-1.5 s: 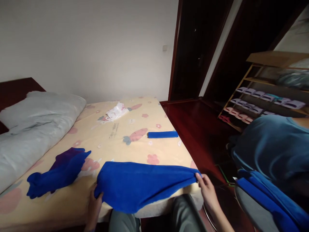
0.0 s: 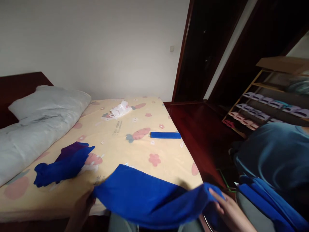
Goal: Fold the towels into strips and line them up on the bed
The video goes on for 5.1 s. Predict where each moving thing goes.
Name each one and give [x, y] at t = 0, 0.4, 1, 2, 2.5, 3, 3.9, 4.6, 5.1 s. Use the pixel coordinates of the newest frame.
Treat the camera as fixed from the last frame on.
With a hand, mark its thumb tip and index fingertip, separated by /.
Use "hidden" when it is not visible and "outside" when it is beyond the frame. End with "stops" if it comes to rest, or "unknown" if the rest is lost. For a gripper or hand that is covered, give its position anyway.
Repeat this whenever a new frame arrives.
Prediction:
blue towel: [152, 200] [138, 142] [148, 163] [149, 172] [146, 174] [150, 173] [128, 179] [125, 176] [130, 162]
right hand: [208, 191]/[215, 203] [200, 129]/[205, 132] [190, 168]/[193, 172] [197, 168]/[197, 169] [187, 150]/[184, 149] [186, 147]/[184, 148] [117, 153]/[114, 153] [119, 147]/[117, 149] [161, 144]/[157, 142]

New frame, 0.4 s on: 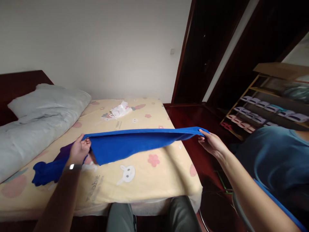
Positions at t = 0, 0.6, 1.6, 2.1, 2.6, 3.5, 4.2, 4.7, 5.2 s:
blue towel: [138, 142] [147, 163] [148, 172] [145, 174] [149, 173] [127, 179] [124, 176] [130, 161] [147, 181]
left hand: [85, 135]/[84, 138] [104, 174]/[102, 180] [130, 180]/[132, 177] [200, 191]/[200, 188] [199, 192]/[198, 189] [100, 194]/[100, 199] [92, 190]/[90, 195] [88, 174]/[83, 175] [116, 150]/[113, 149]
right hand: [198, 130]/[203, 133] [189, 168]/[191, 173] [196, 169]/[195, 170] [185, 151]/[183, 150] [185, 148]/[182, 149] [116, 153]/[114, 153] [119, 147]/[117, 150] [161, 144]/[157, 143] [180, 156]/[179, 150]

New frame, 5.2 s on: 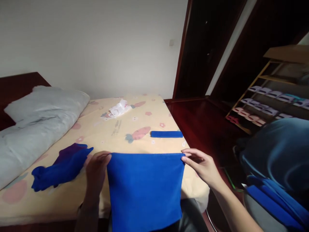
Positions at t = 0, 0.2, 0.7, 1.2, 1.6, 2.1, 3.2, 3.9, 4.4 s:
blue towel: [146, 190] [148, 174] [148, 168] stops
left hand: [110, 155]/[107, 153] [126, 141]/[124, 141] [130, 179]/[129, 173] [125, 194]/[127, 191] [138, 175]/[140, 169] [140, 151]/[137, 145] [129, 186]/[126, 174] [140, 163]/[136, 155] [123, 190]/[120, 179]
right hand: [183, 159]/[182, 152] [166, 141]/[167, 139] [169, 169]/[168, 168] [173, 184]/[172, 181] [157, 170]/[156, 162] [158, 147]/[161, 142] [164, 176]/[168, 167] [159, 157]/[164, 151] [175, 176]/[178, 167]

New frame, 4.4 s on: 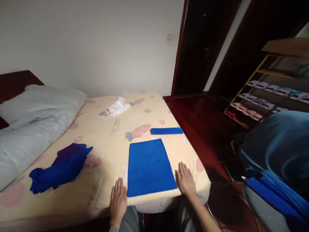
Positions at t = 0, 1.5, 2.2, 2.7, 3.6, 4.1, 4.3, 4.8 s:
blue towel: [150, 167] [149, 167] [148, 165] [149, 167] [149, 161] stops
left hand: [125, 189]/[122, 178] [129, 197]/[132, 190] [128, 194]/[132, 190] [128, 196]/[133, 191] [129, 179]/[130, 177] [130, 179]/[130, 176] stops
right hand: [177, 172]/[179, 163] [177, 189]/[172, 184] [176, 186]/[171, 182] [176, 185]/[172, 183] [173, 171]/[172, 170] stops

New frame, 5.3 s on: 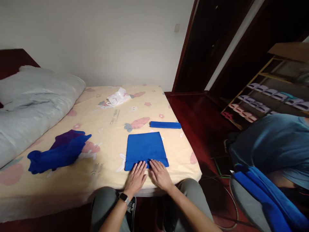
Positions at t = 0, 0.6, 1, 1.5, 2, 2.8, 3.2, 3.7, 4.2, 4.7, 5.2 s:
left hand: [146, 175]/[148, 164] [139, 175]/[139, 163] [131, 172]/[132, 161] [126, 171]/[131, 162] [125, 169]/[129, 164] [126, 165]/[128, 161] [127, 161]/[127, 160] [127, 158]/[127, 155] [128, 159]/[127, 154] [147, 167]/[148, 156] [139, 165]/[137, 154]
right hand: [153, 171]/[150, 162] [158, 172]/[157, 161] [161, 169]/[159, 160] [166, 167]/[162, 159] [169, 166]/[163, 161] [167, 160]/[164, 157] [166, 155]/[164, 154] [167, 153]/[166, 153] [166, 152]/[166, 150] [150, 164]/[148, 155] [156, 161]/[155, 151]

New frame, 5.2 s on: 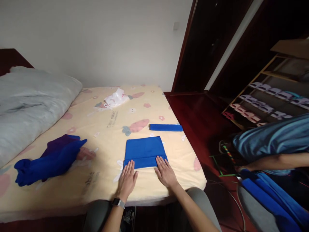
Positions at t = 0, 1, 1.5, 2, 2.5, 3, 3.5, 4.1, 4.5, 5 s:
left hand: [138, 173]/[135, 161] [138, 169]/[135, 157] [124, 170]/[124, 158] [126, 166]/[128, 158] [124, 167]/[127, 161] [125, 163]/[125, 159] [126, 164]/[127, 157] [144, 172]/[146, 160] [139, 170]/[137, 158] [140, 171]/[139, 159]
right hand: [156, 169]/[156, 158] [159, 165]/[160, 154] [166, 168]/[162, 156] [167, 161]/[164, 153] [169, 161]/[165, 157] [168, 159]/[166, 157] [169, 159]/[167, 159] [152, 169]/[149, 159] [156, 167]/[155, 155] [158, 167]/[158, 155]

